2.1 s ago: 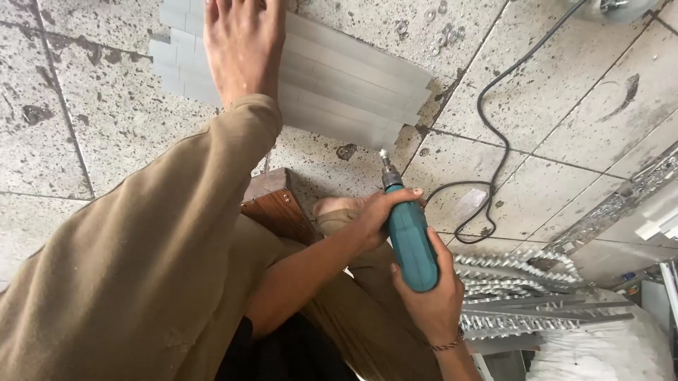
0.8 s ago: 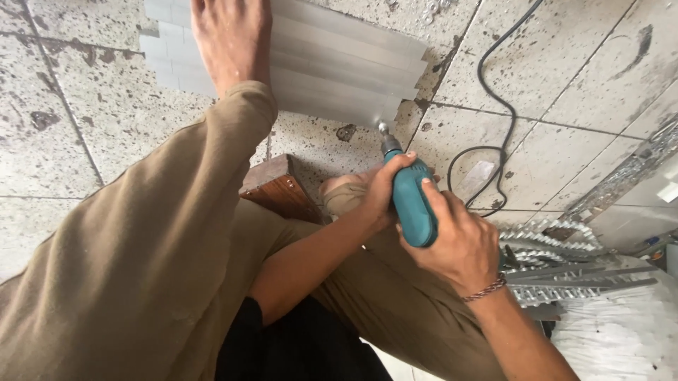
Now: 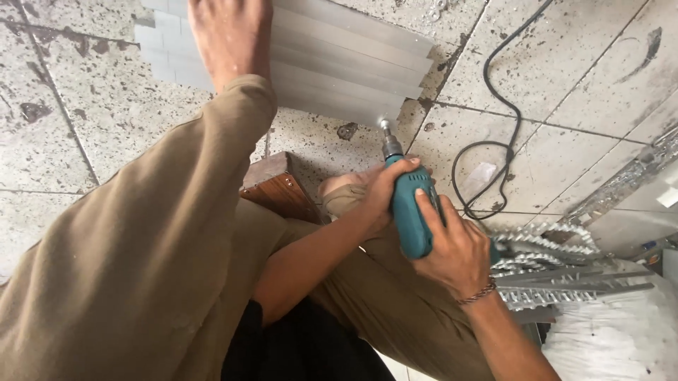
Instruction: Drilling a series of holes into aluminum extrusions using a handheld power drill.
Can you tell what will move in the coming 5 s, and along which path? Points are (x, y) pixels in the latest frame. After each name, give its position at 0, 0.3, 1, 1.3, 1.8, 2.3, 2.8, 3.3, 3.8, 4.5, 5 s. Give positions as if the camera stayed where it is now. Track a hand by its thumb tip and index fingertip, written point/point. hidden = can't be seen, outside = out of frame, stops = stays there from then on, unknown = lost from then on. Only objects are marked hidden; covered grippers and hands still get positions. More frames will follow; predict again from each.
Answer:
teal corded power drill: (409, 199) (408, 199) (412, 195) (415, 196) (424, 203) (422, 207) (419, 200) (413, 169) (415, 163) (410, 174) (415, 182)
left hand: (427, 152)/(418, 163) (425, 151)/(417, 162) (424, 147)/(416, 159) (424, 153)/(415, 163) (440, 164)/(413, 160) (438, 167)/(411, 162) (432, 154)/(414, 158) (405, 116)/(415, 136) (404, 120)/(412, 138) (408, 129)/(410, 140) (420, 136)/(414, 140)
right hand: (407, 234)/(422, 191) (399, 238)/(421, 187) (402, 232)/(421, 184) (407, 236)/(430, 185) (410, 238)/(440, 193) (406, 240)/(436, 196) (405, 232)/(433, 185) (408, 208)/(428, 152) (408, 199)/(429, 146) (402, 213)/(421, 155) (408, 217)/(428, 161)

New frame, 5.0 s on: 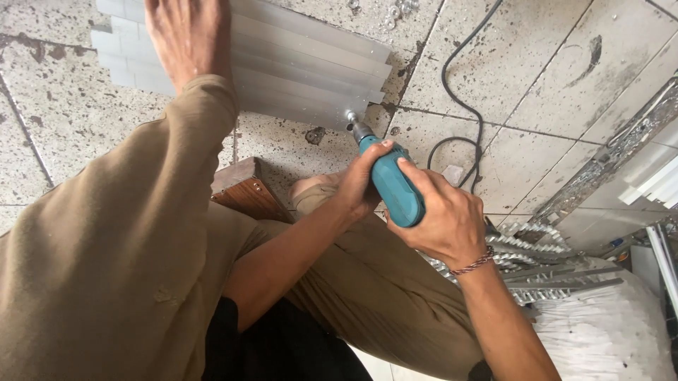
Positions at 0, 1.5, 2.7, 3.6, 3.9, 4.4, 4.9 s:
teal corded power drill: (391, 181) (399, 190) (375, 168) (376, 168) (374, 166) (377, 165) (379, 162)
left hand: (393, 137)/(389, 143) (415, 148)/(393, 152) (376, 117)/(379, 132) (378, 113)/(383, 132) (377, 109)/(381, 128) stops
right hand: (387, 215)/(402, 161) (388, 220)/(412, 175) (366, 199)/(390, 149) (367, 203)/(390, 149) (366, 201)/(386, 145) (370, 200)/(389, 145) (372, 198)/(392, 146)

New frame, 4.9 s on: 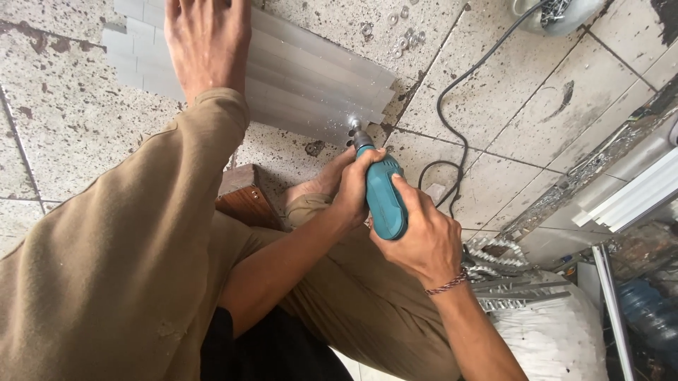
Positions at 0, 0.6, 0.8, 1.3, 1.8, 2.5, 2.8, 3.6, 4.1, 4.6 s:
teal corded power drill: (383, 192) (388, 189) (399, 193) (407, 195) (404, 205) (401, 194) (382, 192) stops
left hand: (391, 143)/(386, 154) (392, 145)/(382, 157) (404, 150)/(391, 161) (409, 152)/(392, 162) (416, 163)/(393, 168) (408, 150)/(396, 158) (390, 139)/(400, 157) (386, 146)/(400, 160) stops
right hand: (373, 225)/(397, 176) (379, 222)/(401, 173) (387, 223)/(412, 176) (393, 225)/(416, 180) (389, 236)/(422, 194) (386, 221)/(417, 176) (368, 222)/(399, 178) (372, 225)/(402, 178) stops

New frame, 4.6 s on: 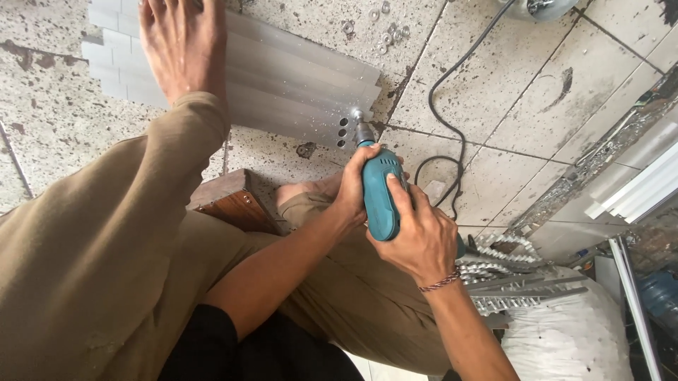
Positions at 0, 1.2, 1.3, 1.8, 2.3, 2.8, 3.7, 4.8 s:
teal corded power drill: (380, 190) (400, 199) (402, 198) (398, 198) (384, 188) (388, 199) (399, 189) (376, 184)
left hand: (375, 140)/(397, 153) (411, 153)/(389, 158) (412, 155)/(389, 160) (408, 154)/(383, 154) (391, 135)/(387, 147) (396, 150)/(386, 155) (406, 140)/(387, 149) (387, 133)/(374, 145)
right hand: (369, 221)/(392, 174) (385, 226)/(415, 185) (386, 225)/(417, 186) (380, 228)/(412, 186) (369, 218)/(395, 169) (370, 230)/(405, 183) (380, 217)/(410, 178) (362, 213)/(384, 162)

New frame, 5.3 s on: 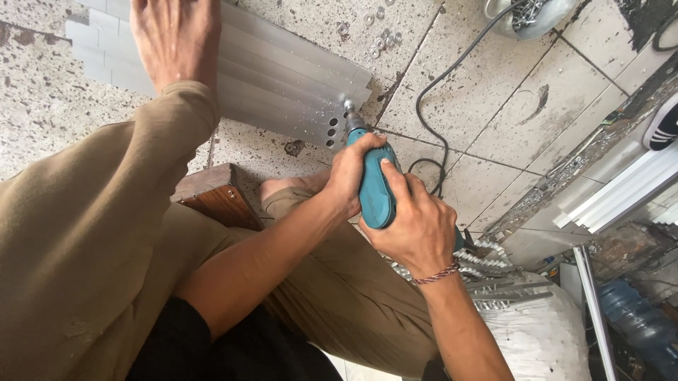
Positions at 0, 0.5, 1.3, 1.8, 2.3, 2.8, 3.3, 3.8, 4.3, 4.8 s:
teal corded power drill: (375, 181) (373, 180) (375, 179) (375, 181) (373, 180) (374, 181) (380, 179) (386, 187) (392, 186) (395, 172)
left hand: (393, 133)/(379, 145) (390, 135)/(378, 145) (387, 132)/(378, 145) (390, 132)/(378, 145) (384, 131)/(380, 142) (387, 132)/(378, 143) (391, 130)/(379, 144) (403, 143)/(375, 147) (410, 146)/(382, 147) (403, 126)/(388, 139)
right hand: (362, 211)/(385, 163) (362, 210)/(383, 162) (365, 210)/(383, 159) (365, 214)/(384, 161) (362, 211)/(381, 163) (361, 213)/(383, 163) (368, 210)/(388, 159) (372, 217)/(401, 175) (377, 216)/(408, 173) (381, 200)/(409, 151)

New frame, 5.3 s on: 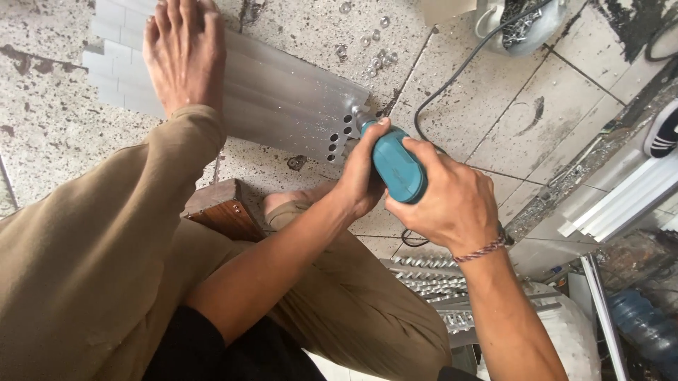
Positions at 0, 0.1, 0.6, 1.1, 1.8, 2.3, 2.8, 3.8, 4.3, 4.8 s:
teal corded power drill: (394, 162) (395, 163) (395, 163) (388, 167) (398, 176) (399, 168) (401, 181) (404, 182) (398, 170) (397, 139)
left hand: (386, 115)/(393, 134) (389, 115)/(396, 133) (390, 115)/(394, 134) (386, 119)/(389, 137) (403, 131)/(390, 146) (396, 125)/(386, 145) (410, 141)/(388, 152) (412, 135)/(388, 142) (403, 121)/(387, 134) (386, 97)/(385, 119)
right hand: (387, 195)/(408, 145) (388, 196)/(409, 145) (384, 195)/(410, 143) (382, 204)/(403, 149) (386, 207)/(410, 158) (390, 202)/(411, 151) (387, 213)/(415, 168) (388, 210)/(422, 166) (383, 198)/(415, 155) (382, 170)/(406, 121)

